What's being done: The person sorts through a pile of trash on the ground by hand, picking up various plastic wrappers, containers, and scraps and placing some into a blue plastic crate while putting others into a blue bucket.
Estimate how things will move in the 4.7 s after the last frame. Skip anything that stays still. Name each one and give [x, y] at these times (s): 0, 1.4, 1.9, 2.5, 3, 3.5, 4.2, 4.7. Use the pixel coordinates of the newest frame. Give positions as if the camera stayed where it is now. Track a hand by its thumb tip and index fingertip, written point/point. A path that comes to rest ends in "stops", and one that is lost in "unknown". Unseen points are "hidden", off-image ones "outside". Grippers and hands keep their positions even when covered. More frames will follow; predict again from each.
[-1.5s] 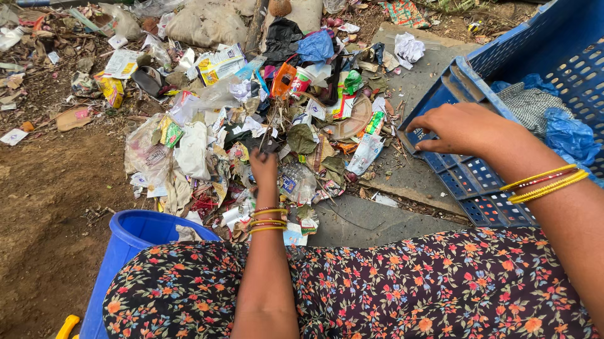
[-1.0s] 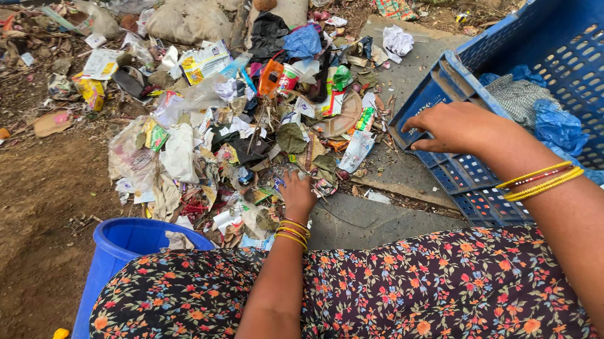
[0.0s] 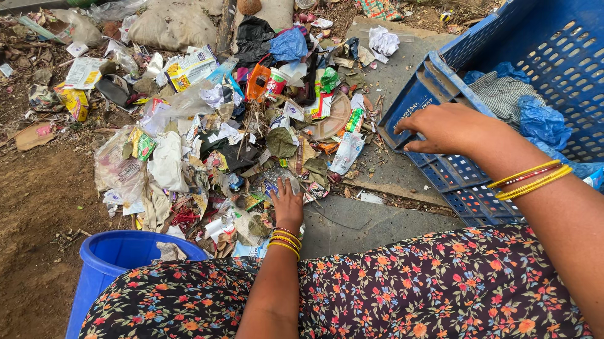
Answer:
crushed clear plastic bottle with blue label: [279, 182] [279, 182] [279, 162] [325, 123] [341, 115] [363, 114] [353, 138] [363, 130]
left hand: [298, 201]/[299, 195] [296, 201]/[299, 195] [279, 157]/[268, 144] [254, 125]/[262, 121] [265, 132]/[282, 130] [300, 133]/[296, 123] [325, 142]/[321, 142] [312, 145]/[306, 132]
right hand: [407, 151]/[397, 131] [407, 150]/[397, 131] [395, 153]/[383, 132] [386, 149]/[374, 108] [384, 116]/[381, 76] [394, 109]/[391, 73] [379, 133]/[368, 99] [389, 122]/[382, 87]

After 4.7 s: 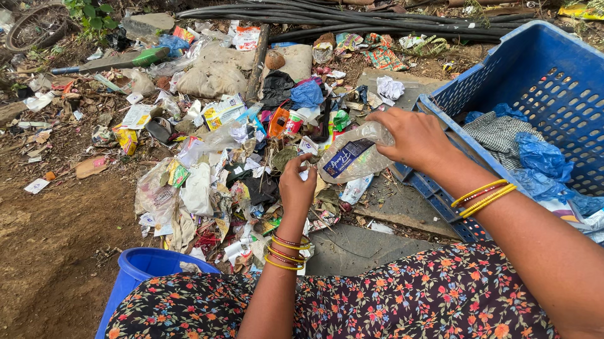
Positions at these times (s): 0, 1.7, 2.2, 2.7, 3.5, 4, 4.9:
crushed clear plastic bottle with blue label: [357, 154] hidden hidden [393, 166] [335, 173] [341, 145] [331, 146]
blue plastic bucket: [149, 272] outside [103, 326] [70, 210] [206, 88] [174, 77] [219, 60]
left hand: [314, 168]/[309, 157] [109, 290]/[106, 304] [116, 277]/[111, 275] [73, 227]/[67, 216] [215, 150]/[217, 151] [197, 148]/[194, 150] [235, 157]/[226, 171]

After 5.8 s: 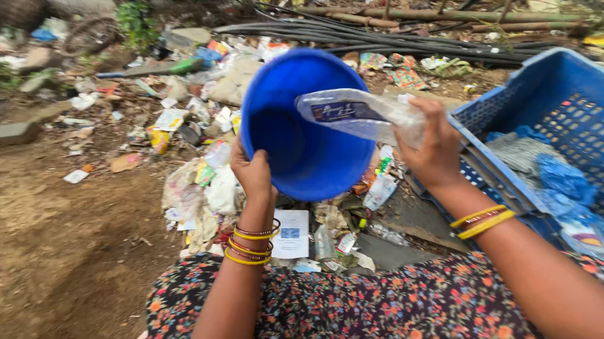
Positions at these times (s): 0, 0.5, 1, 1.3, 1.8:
crushed clear plastic bottle with blue label: [359, 115] [366, 159] [317, 116] [297, 99] [330, 95]
blue plastic bucket: [307, 125] [352, 136] [280, 93] [261, 84] [305, 79]
blue perforated plastic crate: [530, 155] [530, 155] [530, 155] [551, 168] [573, 170]
left hand: [264, 153]/[254, 129] [300, 163]/[293, 151] [246, 133]/[238, 121] [235, 126]/[225, 117] [272, 114]/[263, 109]
right hand: [394, 128]/[413, 100] [400, 141]/[412, 103] [442, 159]/[457, 121] [465, 177]/[482, 158] [522, 218]/[548, 185]

